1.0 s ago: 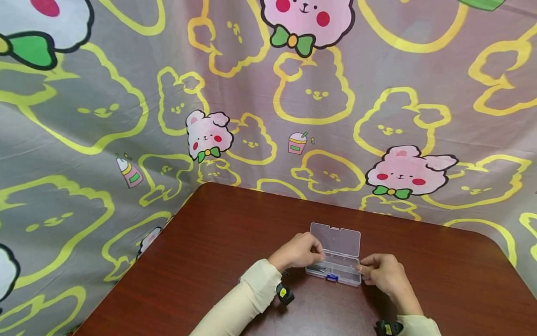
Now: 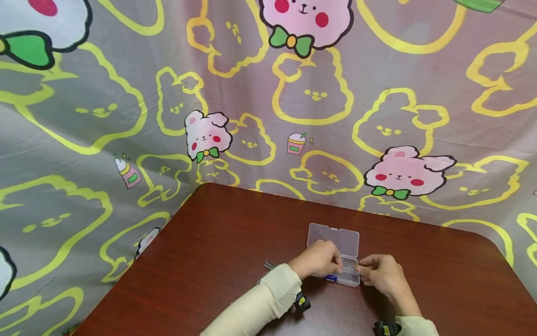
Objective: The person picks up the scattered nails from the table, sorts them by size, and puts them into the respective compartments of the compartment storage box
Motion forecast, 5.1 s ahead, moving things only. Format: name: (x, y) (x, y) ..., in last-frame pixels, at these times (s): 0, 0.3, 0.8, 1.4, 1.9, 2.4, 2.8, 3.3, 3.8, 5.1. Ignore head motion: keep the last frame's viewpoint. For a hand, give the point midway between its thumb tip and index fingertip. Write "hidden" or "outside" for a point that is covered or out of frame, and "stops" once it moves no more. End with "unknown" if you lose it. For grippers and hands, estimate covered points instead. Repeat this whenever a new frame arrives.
silver nail: hidden hidden hidden hidden hidden hidden hidden hidden (280, 272) (284, 258)
left hand: (341, 273) (345, 276) (337, 269) (316, 262) (300, 262) (287, 263) (278, 264) (274, 269) (274, 271) (277, 262)

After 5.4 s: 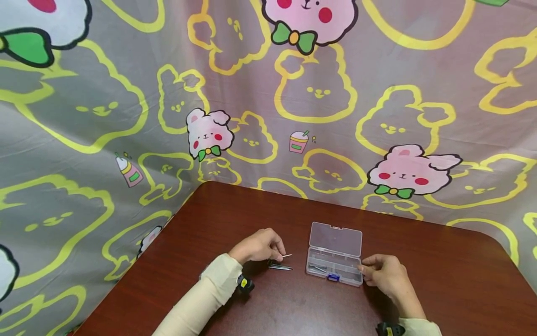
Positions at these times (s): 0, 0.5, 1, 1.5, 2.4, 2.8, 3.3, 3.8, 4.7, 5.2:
silver nail: (287, 255) (296, 251) (306, 249) (317, 249) (331, 255) (332, 259) hidden hidden hidden hidden
left hand: (282, 259) (291, 254) (301, 253) (311, 251) (324, 256) (327, 259) (326, 256) (318, 250) (293, 255) (284, 260)

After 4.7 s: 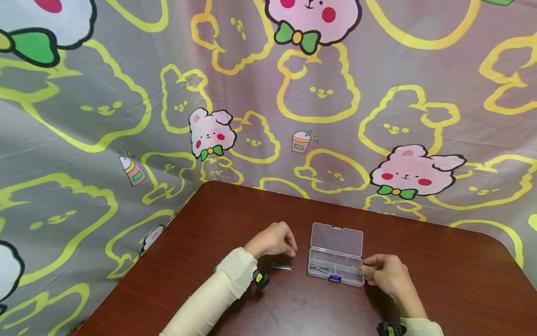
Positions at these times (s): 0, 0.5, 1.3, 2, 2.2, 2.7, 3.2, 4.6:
silver nail: (284, 267) (284, 267) (284, 267) (285, 265) (286, 262) (290, 256) (300, 255) (322, 268)
left hand: (295, 255) (286, 260) (277, 269) (278, 268) (279, 265) (282, 260) (292, 260) (313, 269)

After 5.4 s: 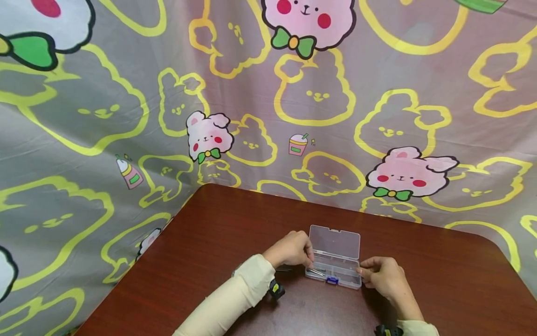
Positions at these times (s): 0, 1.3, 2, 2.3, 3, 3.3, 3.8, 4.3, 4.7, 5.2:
silver nail: hidden (285, 270) (287, 267) (289, 264) (295, 261) (300, 259) (307, 255) (316, 253) (321, 255) (325, 261)
left hand: (312, 267) (280, 272) (280, 271) (282, 268) (290, 265) (295, 262) (302, 258) (308, 256) (313, 256) (320, 260)

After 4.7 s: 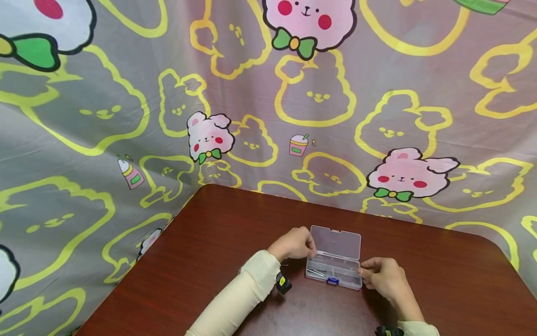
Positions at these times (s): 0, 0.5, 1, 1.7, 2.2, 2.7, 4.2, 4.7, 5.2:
long silver nail: (279, 266) (279, 266) (279, 266) (279, 266) (279, 266) (279, 266) (277, 267) (279, 261) (292, 256)
left hand: (314, 257) (320, 261) (325, 261) (308, 258) (296, 261) (283, 265) (266, 270) (267, 266) (281, 260)

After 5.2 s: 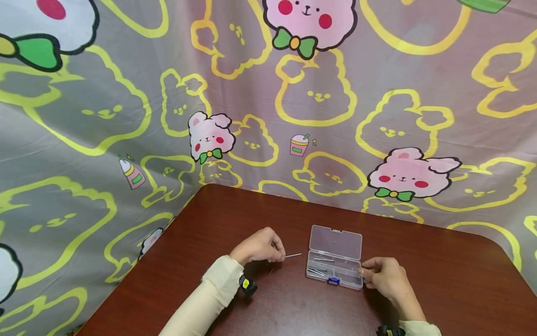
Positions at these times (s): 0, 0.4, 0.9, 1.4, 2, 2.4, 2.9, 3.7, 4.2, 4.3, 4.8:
long silver nail: (292, 256) (299, 255) (309, 256) (315, 258) (324, 260) stops
left hand: (281, 260) (288, 258) (298, 258) (303, 258) (310, 259) (317, 258) (310, 257) (290, 258) (280, 259) (277, 259) (266, 265)

